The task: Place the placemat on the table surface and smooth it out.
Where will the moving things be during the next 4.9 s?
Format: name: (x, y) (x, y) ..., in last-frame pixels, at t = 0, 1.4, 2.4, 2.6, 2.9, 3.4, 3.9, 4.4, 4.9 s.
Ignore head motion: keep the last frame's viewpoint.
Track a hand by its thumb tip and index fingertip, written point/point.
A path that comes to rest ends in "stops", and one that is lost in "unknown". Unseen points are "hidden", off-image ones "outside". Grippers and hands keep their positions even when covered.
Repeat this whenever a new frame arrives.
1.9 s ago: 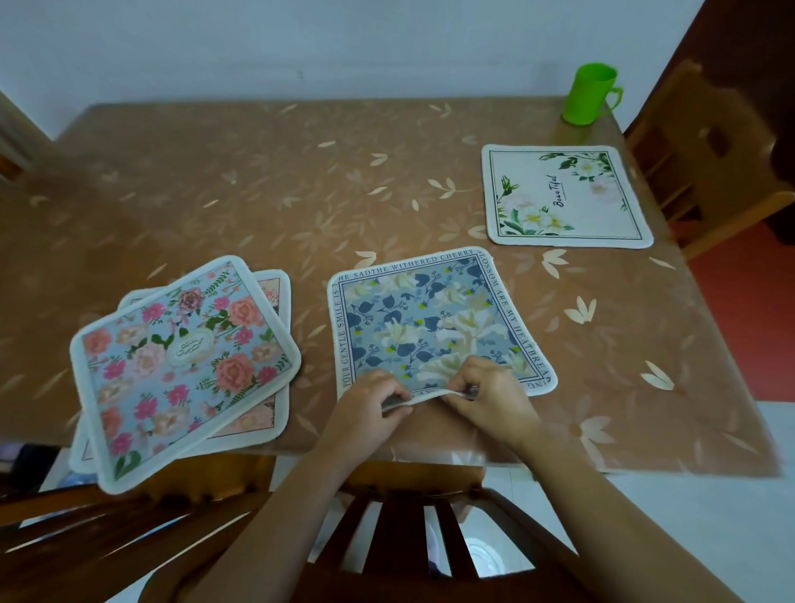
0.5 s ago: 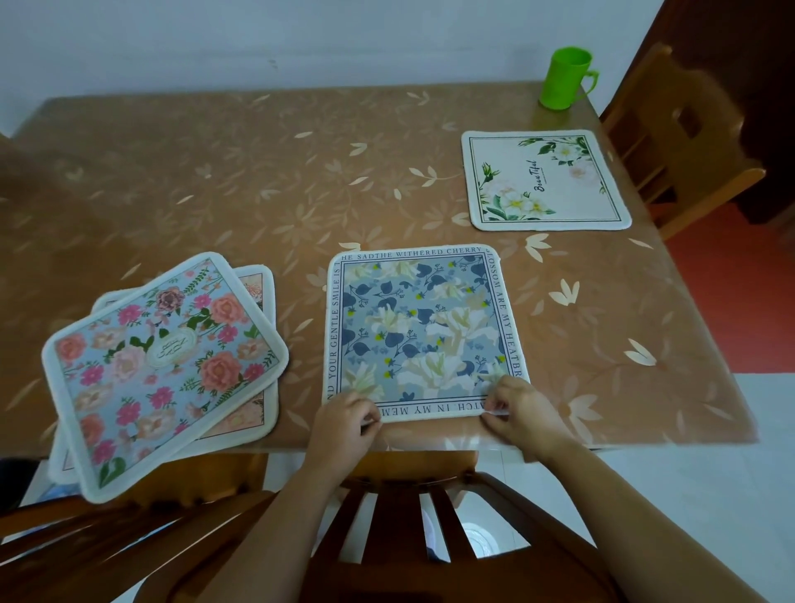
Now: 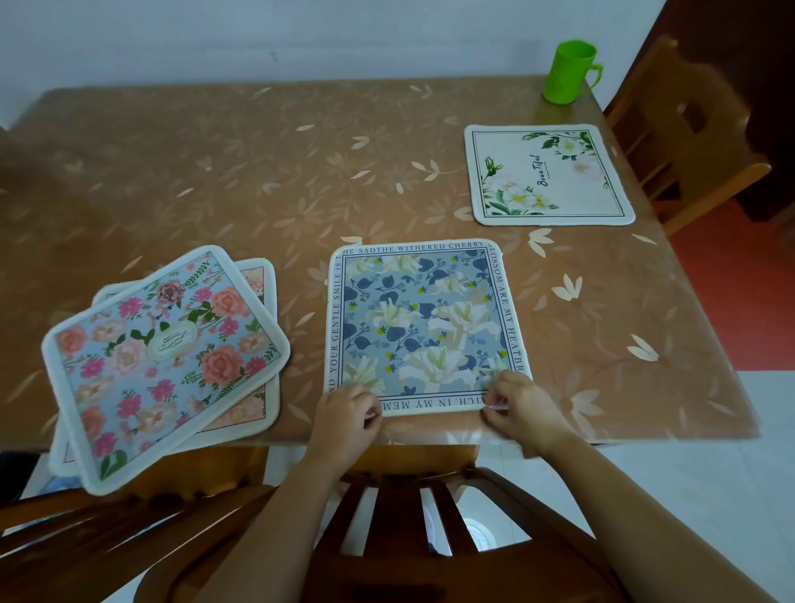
blue placemat with white lilies and lettered border: (422, 321) (415, 322) (417, 323) (417, 322) (417, 328) (423, 344) (421, 329) (418, 324) (423, 313)
left hand: (379, 414)/(377, 414) (364, 412)/(359, 410) (375, 400)/(361, 362) (385, 397)/(372, 356) (396, 345)/(390, 311) (391, 270)/(379, 242) (384, 332)/(374, 296) (390, 383)/(377, 343) (345, 419)/(341, 376)
right hand: (485, 408)/(493, 403) (482, 411)/(485, 405) (468, 402)/(469, 367) (437, 391)/(438, 352) (414, 342)/(414, 299) (424, 266)/(444, 239) (442, 333)/(462, 295) (426, 383)/(446, 350) (365, 415)/(368, 379)

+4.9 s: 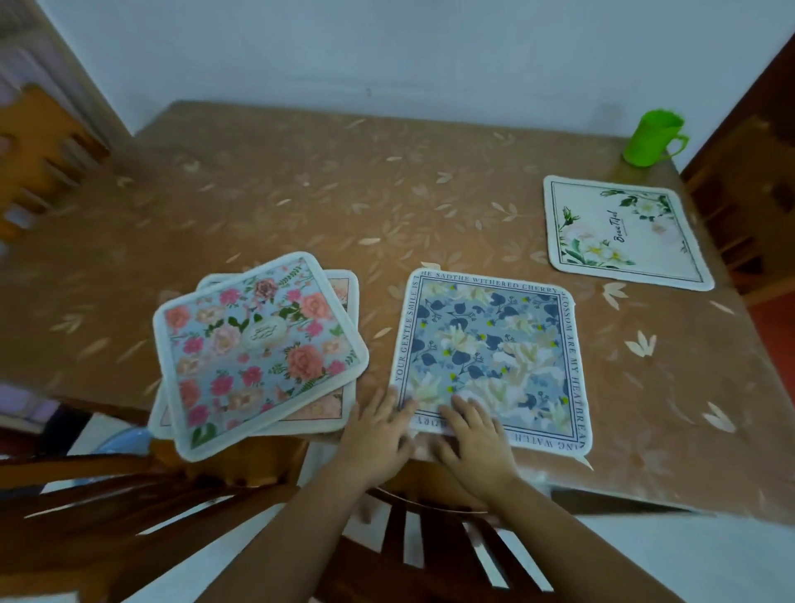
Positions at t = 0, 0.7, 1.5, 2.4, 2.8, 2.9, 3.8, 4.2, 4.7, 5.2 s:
light blue placemat with pink roses: (257, 344) (257, 344) (257, 338) (144, 361) outside outside outside outside outside outside
left hand: (416, 433)/(414, 391) (208, 440)/(206, 401) (231, 434)/(235, 417) (39, 412)/(58, 399) outside outside outside outside outside outside
right hand: (435, 433)/(439, 398) (277, 437)/(280, 397) (265, 424)/(261, 393) (134, 408)/(136, 402) outside outside outside outside outside outside

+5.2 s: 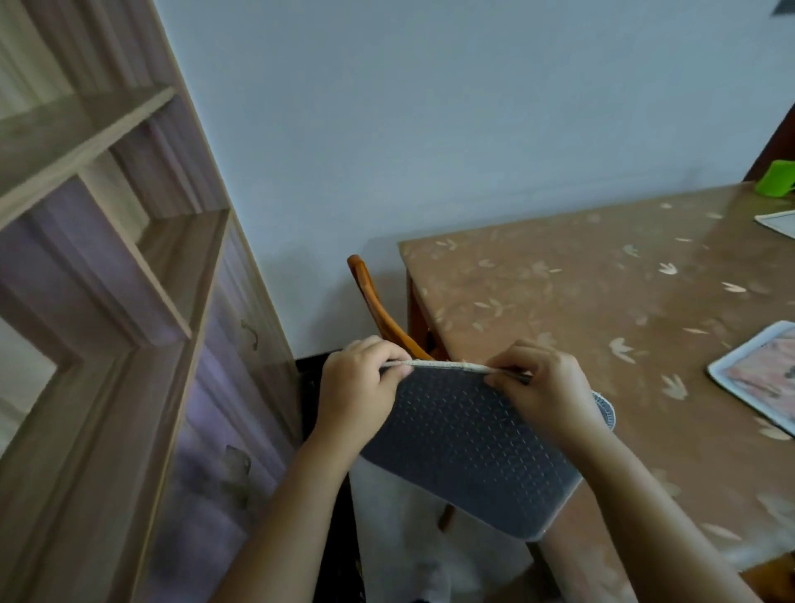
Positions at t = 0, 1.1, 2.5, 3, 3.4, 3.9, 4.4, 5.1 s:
light blue placemat with pink roses: (478, 441) (468, 277) (549, 273) (538, 294) (532, 295) (526, 289) (515, 277) (504, 268)
left hand: (405, 364)/(406, 363) (478, 213)/(479, 212) (508, 269)/(512, 266) (481, 296)/(484, 295) (472, 300)/(476, 298) (479, 301)/(481, 300) (469, 299)/(474, 295) (455, 282)/(458, 278)
right hand: (489, 377)/(486, 373) (513, 234)/(513, 230) (530, 292)/(534, 291) (497, 323)/(501, 322) (490, 321)/(493, 321) (490, 315)/(494, 314) (483, 313)/(485, 312) (464, 290)/(466, 291)

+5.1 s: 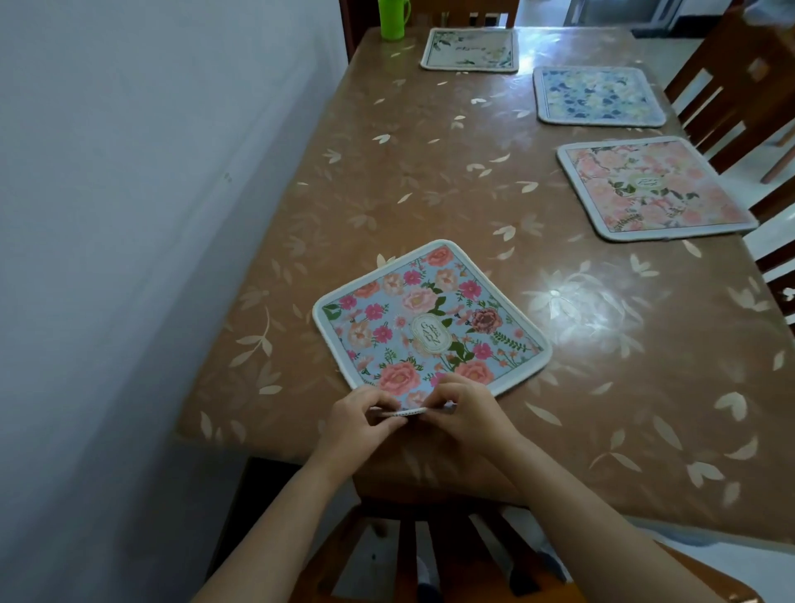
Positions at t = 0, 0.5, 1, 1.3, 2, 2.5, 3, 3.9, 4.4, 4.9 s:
light blue placemat with pink roses: (429, 329) (415, 332) (447, 334) (483, 345) (457, 350) (456, 353) (456, 354) (458, 350) (454, 328) (456, 331)
left hand: (403, 418)/(399, 409) (373, 420)/(374, 419) (380, 409)/(384, 410) (394, 395)/(401, 390) (376, 426)/(376, 421) (380, 430)/(381, 429) (379, 426)/(380, 428) (413, 426)/(406, 384) (436, 350)/(433, 316) (435, 286)/(427, 259)
right hand: (421, 411)/(424, 408) (466, 405)/(464, 396) (499, 394)/(501, 391) (509, 419)/(508, 416) (515, 440)/(518, 435) (514, 441)/(515, 443) (514, 442)/(515, 444) (482, 435)/(485, 401) (449, 353)/(457, 307) (458, 291)/(473, 260)

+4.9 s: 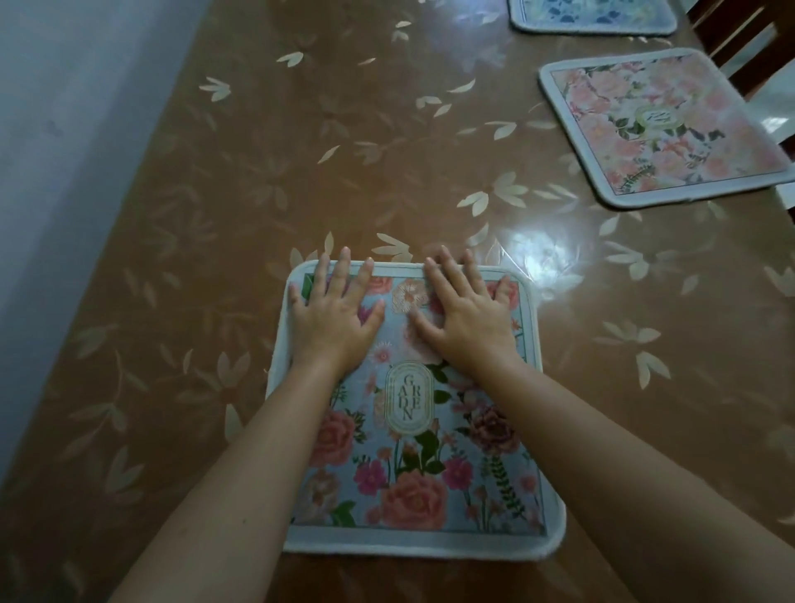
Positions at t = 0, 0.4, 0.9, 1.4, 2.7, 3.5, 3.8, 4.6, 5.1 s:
light blue placemat with pink roses: (410, 395) (410, 388) (409, 390) (410, 393) (422, 363) stops
left hand: (379, 297)/(365, 254) (365, 331)/(339, 287) (386, 440)/(364, 379) (407, 503)/(398, 433) outside outside outside outside outside
right hand: (412, 304)/(432, 252) (446, 340)/(480, 290) (445, 451)/(479, 393) (414, 500)/(441, 434) outside outside outside outside outside

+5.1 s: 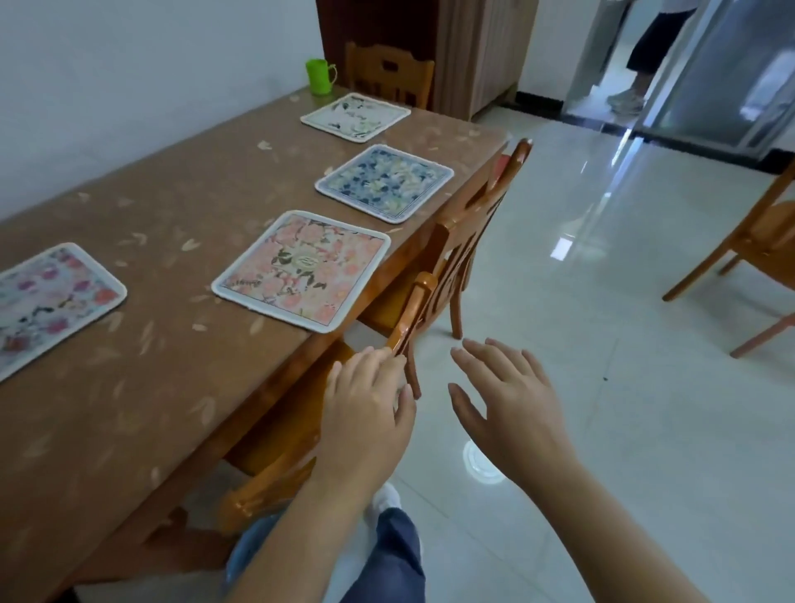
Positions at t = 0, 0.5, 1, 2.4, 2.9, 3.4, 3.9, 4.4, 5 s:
peach-pink floral placemat: (304, 264) (304, 264) (304, 264) (308, 256) (286, 267) (259, 277) (256, 285) (253, 290) (248, 302)
left hand: (412, 382)/(406, 351) (328, 267)/(322, 253) (325, 268)/(314, 260) (335, 291)/(333, 287) (279, 310)/(276, 306) (290, 302)/(281, 296) (278, 320)/(278, 315) (300, 301)/(296, 298) (286, 331)/(289, 329)
right hand: (452, 389)/(455, 354) (362, 254)/(355, 229) (343, 247)/(334, 231) (347, 277)/(342, 273) (347, 271)/(340, 268) (299, 285)/(297, 284) (318, 281)/(312, 280) (306, 293)/(305, 294) (313, 291)/(308, 292)

